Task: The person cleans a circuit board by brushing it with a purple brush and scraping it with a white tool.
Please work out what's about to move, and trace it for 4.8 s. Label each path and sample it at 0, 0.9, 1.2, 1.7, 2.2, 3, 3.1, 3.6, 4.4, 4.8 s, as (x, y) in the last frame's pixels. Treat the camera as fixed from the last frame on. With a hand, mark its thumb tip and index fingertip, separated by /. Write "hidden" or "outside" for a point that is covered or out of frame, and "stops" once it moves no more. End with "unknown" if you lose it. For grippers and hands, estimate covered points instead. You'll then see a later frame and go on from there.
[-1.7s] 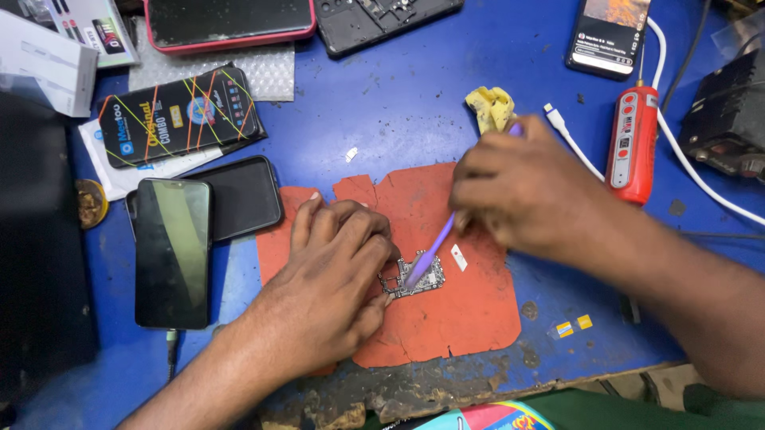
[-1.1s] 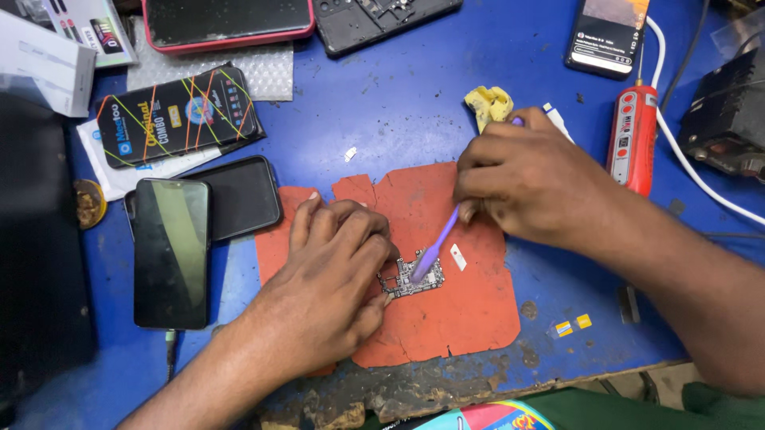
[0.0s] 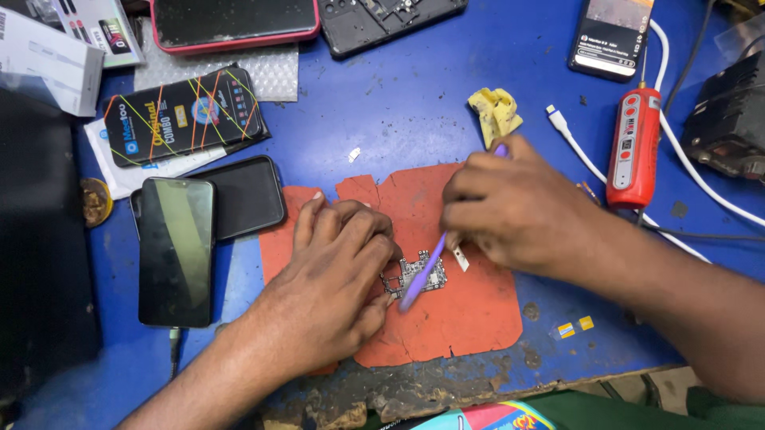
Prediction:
purple toothbrush: (438, 252) (448, 234) (450, 228) (438, 254) (446, 231) (440, 250) (452, 220) (434, 259) (453, 221) (441, 236)
right hand: (472, 241)/(460, 237) (483, 217)/(470, 215) (480, 208)/(469, 209) (472, 241)/(459, 232) (481, 217)/(468, 215) (471, 237)/(464, 232) (469, 208)/(471, 200) (472, 244)/(454, 236) (473, 204)/(474, 202) (472, 220)/(463, 214)

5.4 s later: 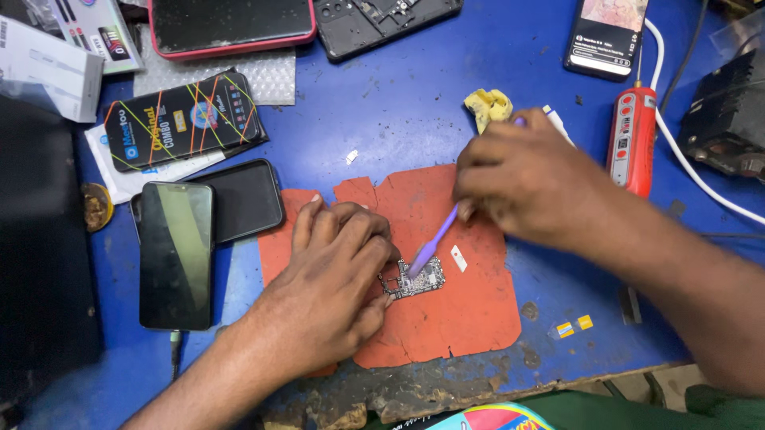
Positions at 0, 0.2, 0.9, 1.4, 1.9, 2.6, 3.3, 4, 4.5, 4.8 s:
purple toothbrush: (447, 223) (439, 244) (446, 230) (430, 257) (443, 226) (440, 229) (430, 254) (433, 256) (438, 230) (440, 234)
right hand: (470, 210)/(468, 202) (473, 234)/(462, 228) (475, 213)/(465, 212) (462, 249)/(452, 242) (467, 214)/(462, 208) (473, 214)/(462, 211) (465, 244)/(453, 237) (467, 244)/(456, 235) (479, 215)/(462, 212) (473, 219)/(462, 215)

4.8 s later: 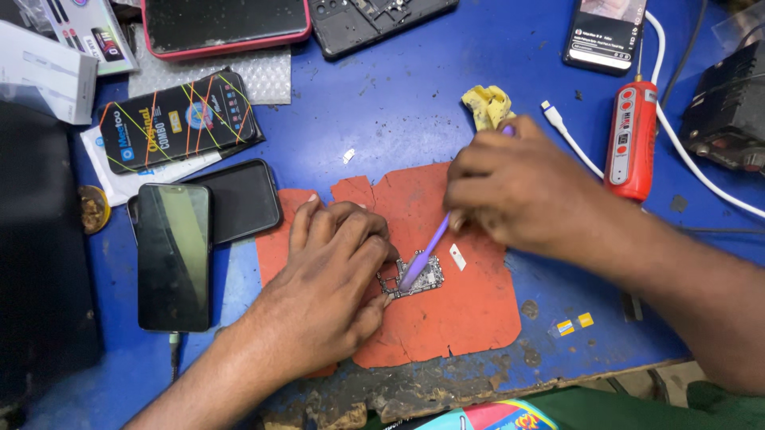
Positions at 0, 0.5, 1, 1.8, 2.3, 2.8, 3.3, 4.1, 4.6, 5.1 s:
purple toothbrush: (439, 234) (430, 256) (439, 229) (432, 251) (438, 229) (436, 242) (429, 247) (441, 235) (428, 254) (443, 219)
right hand: (472, 218)/(461, 215) (464, 242)/(452, 237) (476, 215)/(462, 213) (466, 237)/(455, 232) (476, 211)/(462, 212) (466, 234)/(461, 225) (461, 235)/(454, 232) (468, 226)/(457, 217) (460, 240)/(449, 237) (464, 205)/(462, 199)

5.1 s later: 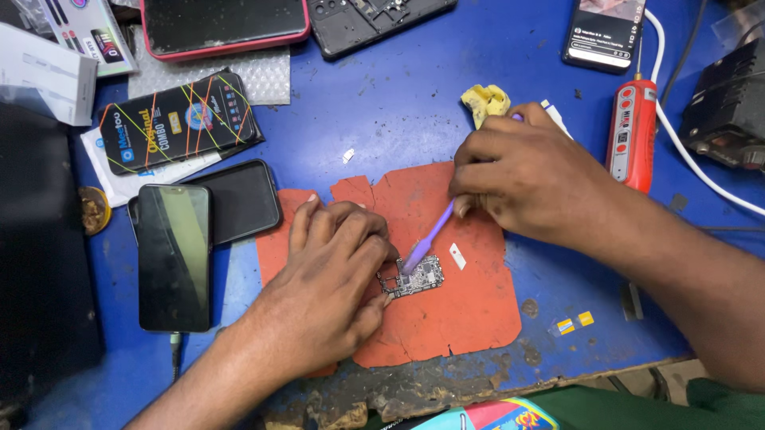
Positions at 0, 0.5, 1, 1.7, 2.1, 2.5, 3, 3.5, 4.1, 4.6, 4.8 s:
purple toothbrush: (443, 219) (430, 256) (442, 224) (436, 238) (430, 253) (433, 252) (433, 242) (439, 236) (433, 249) (432, 246) (442, 229)
right hand: (464, 204)/(462, 199) (464, 242)/(450, 233) (462, 212)/(462, 205) (466, 228)/(454, 219) (464, 238)/(451, 232) (467, 236)/(456, 234) (463, 232)/(456, 228) (469, 222)/(458, 218) (463, 236)/(457, 229) (464, 232)/(455, 230) (473, 211)/(462, 210)

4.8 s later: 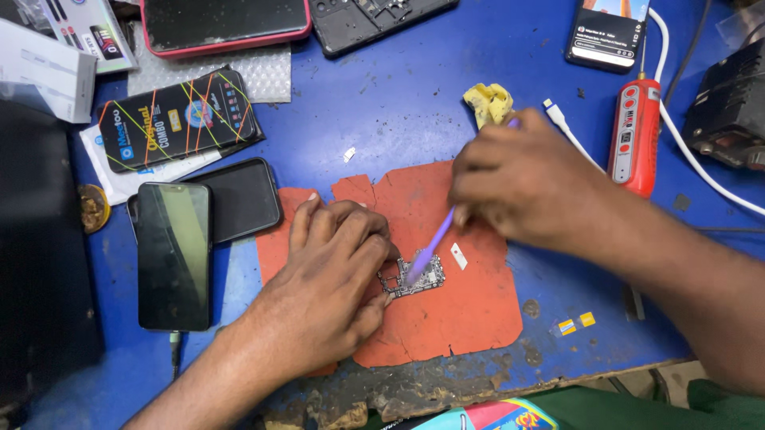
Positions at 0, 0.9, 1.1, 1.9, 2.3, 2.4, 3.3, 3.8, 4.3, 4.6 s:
purple toothbrush: (443, 228) (433, 256) (440, 230) (436, 245) (443, 227) (437, 236) (446, 216) (430, 259) (439, 229) (437, 235)
right hand: (475, 211)/(464, 209) (468, 242)/(454, 236) (470, 222)/(461, 214) (471, 231)/(462, 224) (472, 218)/(459, 212) (466, 225)/(456, 218) (464, 203)/(465, 198) (465, 243)/(451, 235) (475, 215)/(461, 210) (468, 223)/(460, 216)

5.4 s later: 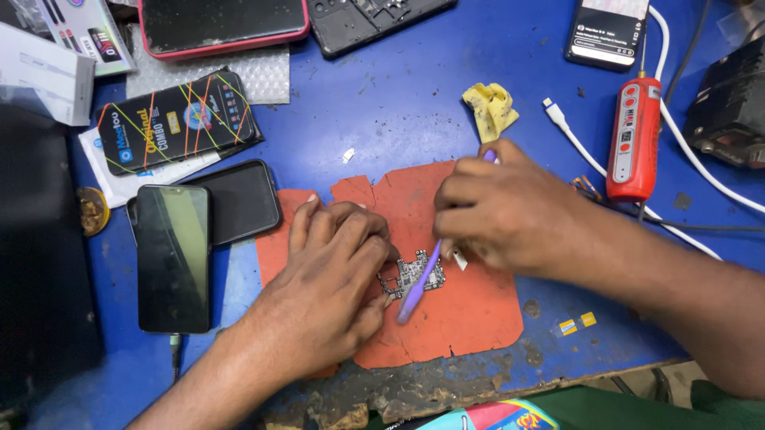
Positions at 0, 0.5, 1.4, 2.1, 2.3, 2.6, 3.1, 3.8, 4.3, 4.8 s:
purple toothbrush: (432, 260) (442, 225) (443, 228) (445, 217) (433, 251) (430, 257) (435, 234) (429, 264) (443, 230) (441, 248)
right hand: (464, 246)/(454, 240) (468, 212)/(462, 205) (473, 211)/(463, 211) (466, 204)/(463, 199) (465, 237)/(457, 237) (467, 240)/(454, 233) (475, 216)/(456, 216) (470, 249)/(450, 242) (481, 216)/(462, 210) (477, 235)/(465, 228)

